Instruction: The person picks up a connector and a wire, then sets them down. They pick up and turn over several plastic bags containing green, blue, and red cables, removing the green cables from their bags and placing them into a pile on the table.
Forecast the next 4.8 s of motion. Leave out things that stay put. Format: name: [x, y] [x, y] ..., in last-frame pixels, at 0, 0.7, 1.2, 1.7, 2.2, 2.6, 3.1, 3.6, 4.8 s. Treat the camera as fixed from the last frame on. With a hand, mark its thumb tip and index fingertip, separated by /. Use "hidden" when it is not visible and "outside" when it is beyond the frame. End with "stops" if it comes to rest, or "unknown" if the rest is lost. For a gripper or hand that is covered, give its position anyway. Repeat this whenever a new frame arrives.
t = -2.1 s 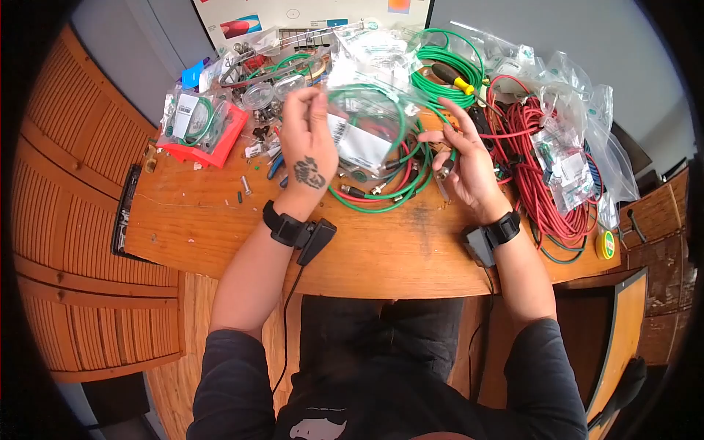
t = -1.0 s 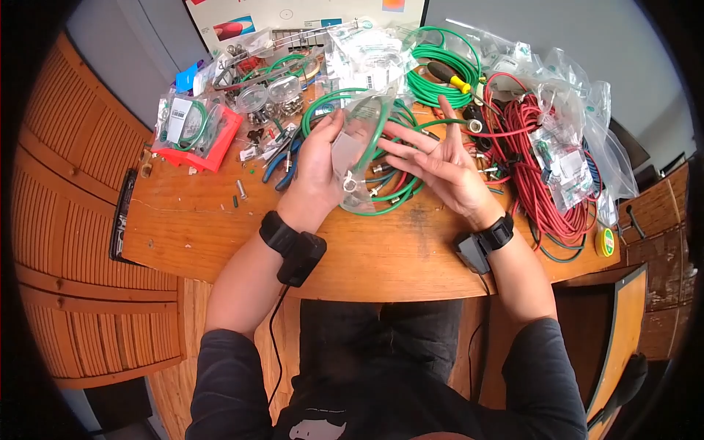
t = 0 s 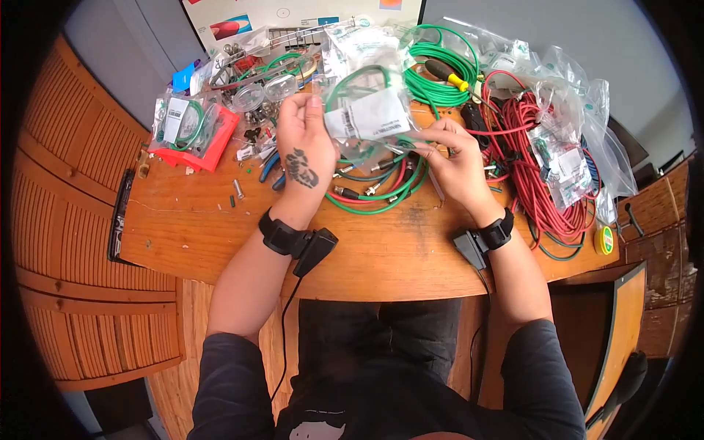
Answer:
clear plastic bag with white label: [366, 110] [302, 89] [260, 109] [363, 106] [393, 130] [362, 99] [399, 139] [390, 125] [320, 23]
green cable with connectors: [368, 104] [373, 97] [415, 94] [417, 98] [435, 103] [447, 92] [443, 95] [510, 99] [424, 150]
left hand: [313, 94]/[320, 99] [250, 88]/[261, 87] [207, 95]/[215, 93] [334, 105]/[326, 80] [370, 131]/[366, 115] [318, 91]/[319, 91] [362, 126]/[368, 119] [350, 122]/[354, 112] [369, 113]/[388, 114]
right hand: [417, 148]/[415, 116] [455, 115]/[451, 108] [508, 106]/[497, 102] [480, 110]/[471, 105] [492, 105]/[484, 96] [499, 108]/[495, 102] [488, 112]/[487, 99] [493, 113]/[490, 102] [454, 116]/[445, 118]

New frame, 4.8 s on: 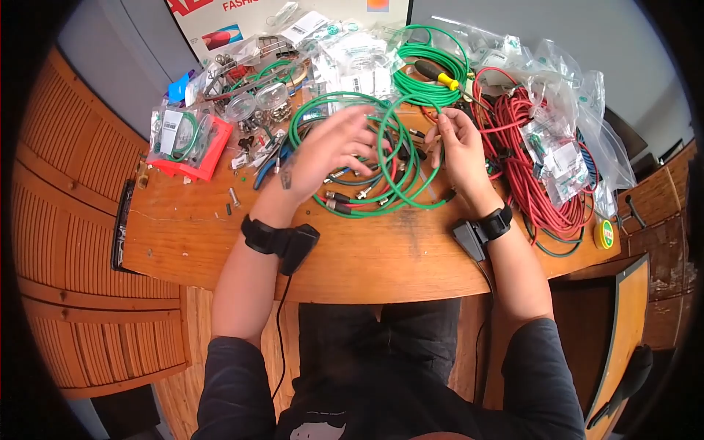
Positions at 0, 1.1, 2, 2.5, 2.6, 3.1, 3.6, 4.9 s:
green cable with connectors: [414, 152] [359, 137] hidden hidden hidden hidden hidden hidden
clear plastic bag with white label: [176, 134] [165, 130] [397, 124] [391, 135] [390, 135] [399, 128] [378, 179] [344, 57]
green cable with connectors: [179, 136] [164, 139] [399, 133] [385, 150] [383, 153] [361, 126] [246, 122] [373, 124]
left hand: [354, 118]/[374, 118] [200, 124]/[189, 115] [371, 157]/[382, 149] [363, 143]/[361, 123] [362, 147]/[358, 128] [345, 115]/[339, 105] [264, 99]/[266, 98] [354, 126]/[348, 125]
right hand: [441, 116]/[433, 118] [426, 134]/[422, 122] [418, 137]/[415, 108] [419, 132]/[399, 114] [421, 130]/[395, 121] [427, 122]/[411, 116] [410, 156]/[411, 98] [410, 143]/[391, 129]

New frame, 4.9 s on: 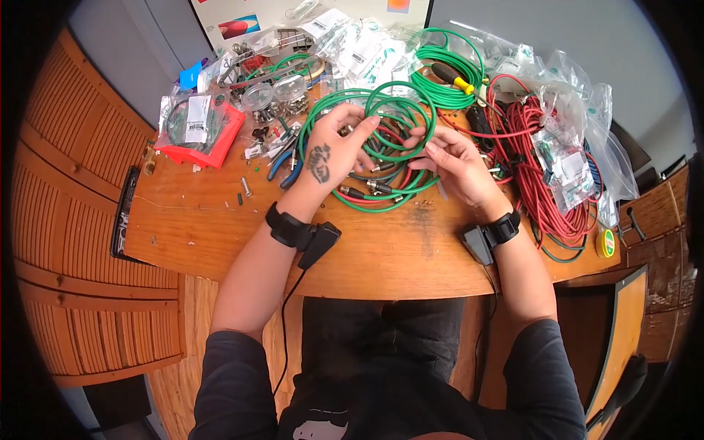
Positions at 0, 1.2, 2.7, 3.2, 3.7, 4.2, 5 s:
green cable with connectors: [398, 121] [373, 115] [373, 125] hidden hidden hidden hidden
clear plastic bag with white label: [192, 121] [192, 121] [327, 71] [421, 131] [417, 136] [409, 139] [406, 128]
short black cable with connectors: [189, 123] [189, 123] hidden [420, 113] [413, 117] [406, 120] [405, 117]
left hand: [377, 122]/[369, 121] [302, 90]/[302, 79] [315, 87]/[319, 76] [395, 135]/[384, 111] [394, 146]/[395, 121] [394, 166]/[398, 152] [388, 148]/[390, 135]
right hand: [432, 143]/[412, 128] [472, 115]/[464, 100] [458, 123]/[404, 121] [456, 117]/[420, 113] [447, 128]/[418, 109] [415, 155]/[408, 121] [428, 138]/[409, 125]

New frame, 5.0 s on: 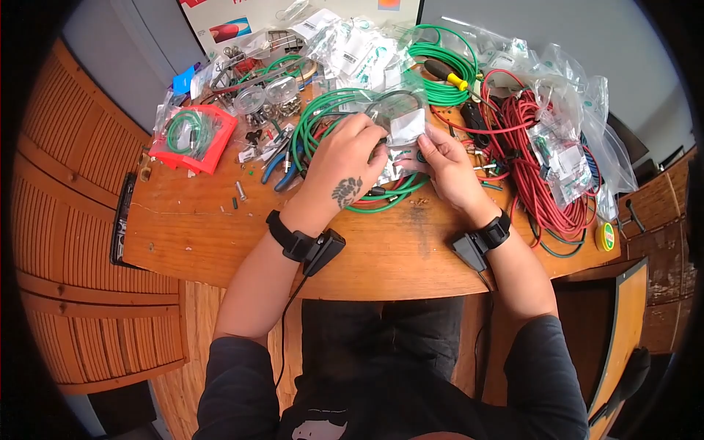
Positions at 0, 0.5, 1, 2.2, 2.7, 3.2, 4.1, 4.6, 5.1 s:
clear plastic bag with white label: [398, 126] [403, 124] [416, 123] [404, 119] [426, 108] [422, 121] [414, 105] [385, 121] [370, 169]
short black cable with connectors: [396, 115] [394, 111] [410, 109] [393, 110] [408, 114] [402, 111] [336, 74] [308, 90] [263, 76]
left hand: [380, 147]/[382, 134] [391, 144]/[395, 133] [396, 147]/[397, 131] [389, 156]/[388, 147] [379, 162]/[382, 152] [394, 147]/[398, 130] [301, 88]/[327, 103] [261, 83]/[293, 87] [232, 91]/[263, 90]
right hand: [421, 136]/[401, 124] [403, 153]/[403, 126] [421, 138]/[426, 113] [417, 143]/[422, 122] [434, 130]/[434, 112] [416, 158]/[412, 122] [464, 110]/[451, 108] [432, 132]/[446, 93] [422, 162]/[404, 164]

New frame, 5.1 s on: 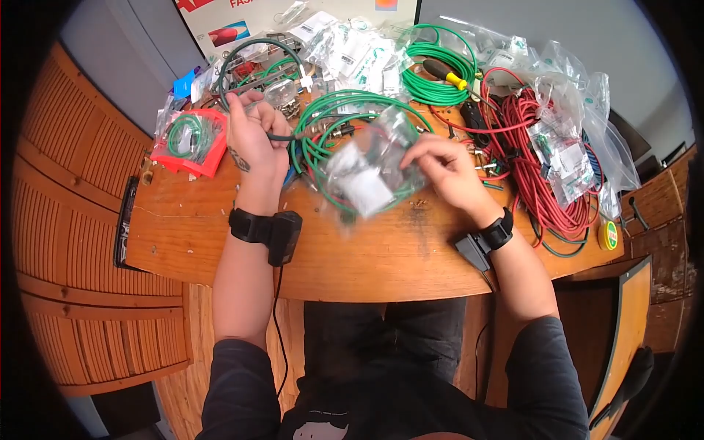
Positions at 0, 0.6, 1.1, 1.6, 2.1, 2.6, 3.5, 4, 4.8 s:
clear plastic bag with white label: [368, 170] [396, 109] [367, 179] [328, 63] stops
short black cable with connectors: [260, 79] [345, 155] [351, 153] [357, 151] stops
clear plastic bag with white label: [189, 135] [189, 135] [189, 135] [189, 135] [179, 134] [444, 168] [382, 128] [412, 100] [393, 176]
green cable with connectors: [186, 135] [186, 135] [186, 135] [186, 135] [276, 134] [436, 152] [379, 132] [390, 130] [273, 101]
left hand: [229, 95]/[260, 94] [334, 102]/[341, 105] [347, 140]/[349, 142] [256, 104]/[243, 93] [197, 106]/[191, 108] [416, 192]/[428, 169] [350, 121]/[343, 111] [366, 114]/[364, 101] [230, 91]/[229, 117]
right hand: [420, 162]/[402, 165] [444, 130]/[436, 106] [448, 128]/[438, 108] [446, 132]/[436, 109] [444, 134]/[431, 113] [465, 110]/[415, 107] [443, 145]/[410, 110] [460, 111]/[434, 101] [439, 166]/[419, 160]

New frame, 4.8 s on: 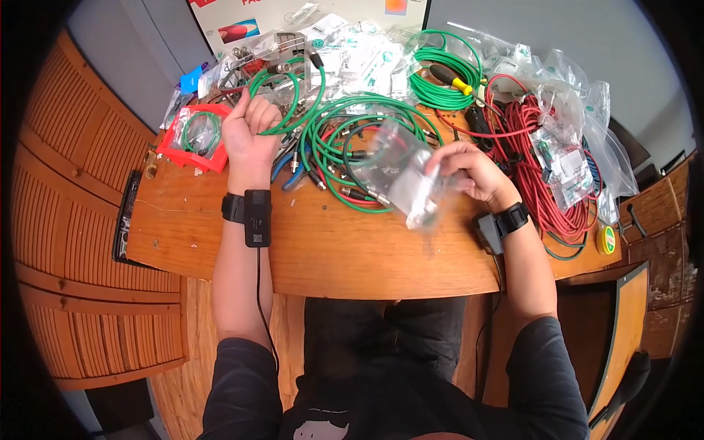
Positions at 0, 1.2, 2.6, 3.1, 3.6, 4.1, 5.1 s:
clear plastic bag with white label: [401, 176] [405, 123] [406, 127] [403, 128] [403, 126] [407, 119] [438, 106]
green cable with connectors: [284, 99] [354, 112] [385, 57] [329, 72] [343, 139] [351, 145] [345, 144]
left hand: [243, 87]/[240, 112] [332, 94]/[331, 91] [267, 76]/[290, 75] [252, 79]/[250, 68] [370, 123]/[366, 90] [409, 184]/[411, 177] [372, 132]/[375, 130]
right hand: [445, 168]/[426, 161] [448, 128]/[434, 118] [452, 144]/[445, 108] [437, 149]/[433, 128] [439, 136]/[431, 126] [430, 144]/[432, 124] [471, 97]/[466, 79]

